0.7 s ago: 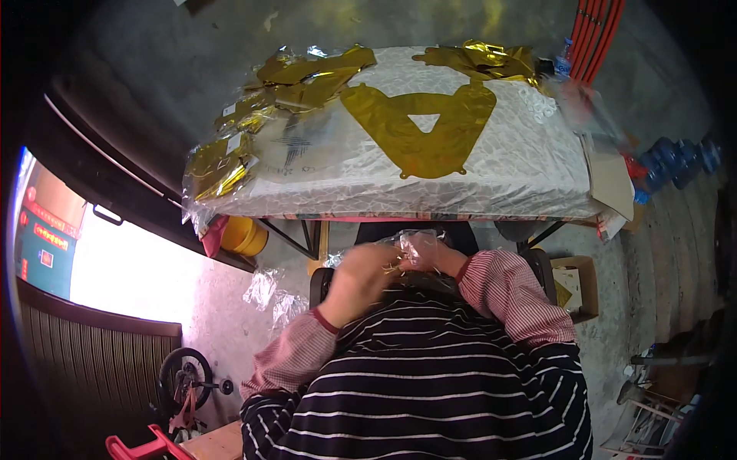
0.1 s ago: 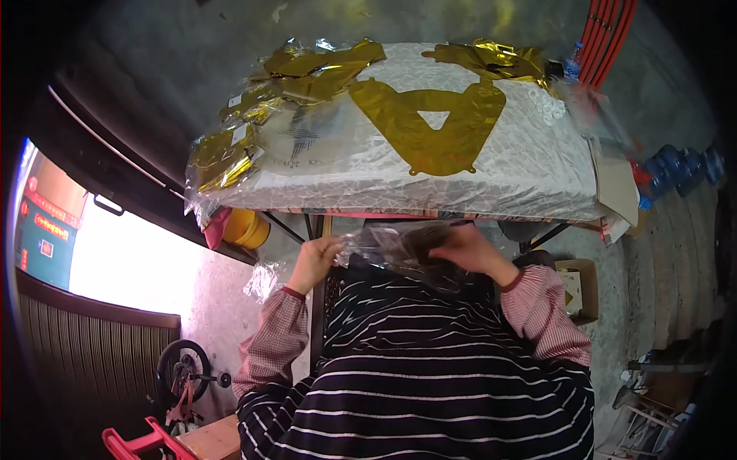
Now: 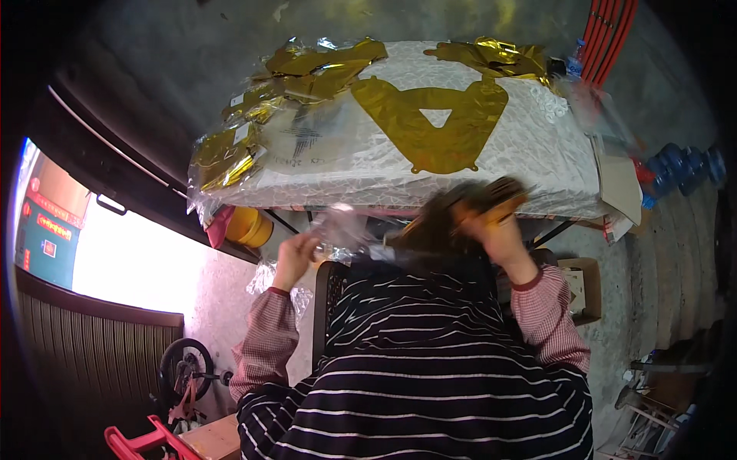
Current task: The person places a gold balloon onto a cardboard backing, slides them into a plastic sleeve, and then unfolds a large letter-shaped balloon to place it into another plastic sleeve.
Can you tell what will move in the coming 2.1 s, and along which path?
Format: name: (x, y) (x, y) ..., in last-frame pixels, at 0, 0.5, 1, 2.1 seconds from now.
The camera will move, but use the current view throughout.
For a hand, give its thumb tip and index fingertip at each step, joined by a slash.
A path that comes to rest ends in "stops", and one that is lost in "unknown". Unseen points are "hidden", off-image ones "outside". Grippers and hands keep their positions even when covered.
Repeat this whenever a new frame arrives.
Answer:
folded gold foil balloon: (455, 219) (470, 188) (425, 198) (432, 204)
clear plastic sleeve: (346, 235) (279, 295) hidden hidden
left hand: (315, 240)/(317, 241) (271, 339)/(268, 336) (359, 222)/(362, 191) (383, 186)/(384, 159)
right hand: (461, 221)/(460, 198) (494, 187)/(491, 173) (446, 188)/(435, 171) (507, 214)/(474, 194)

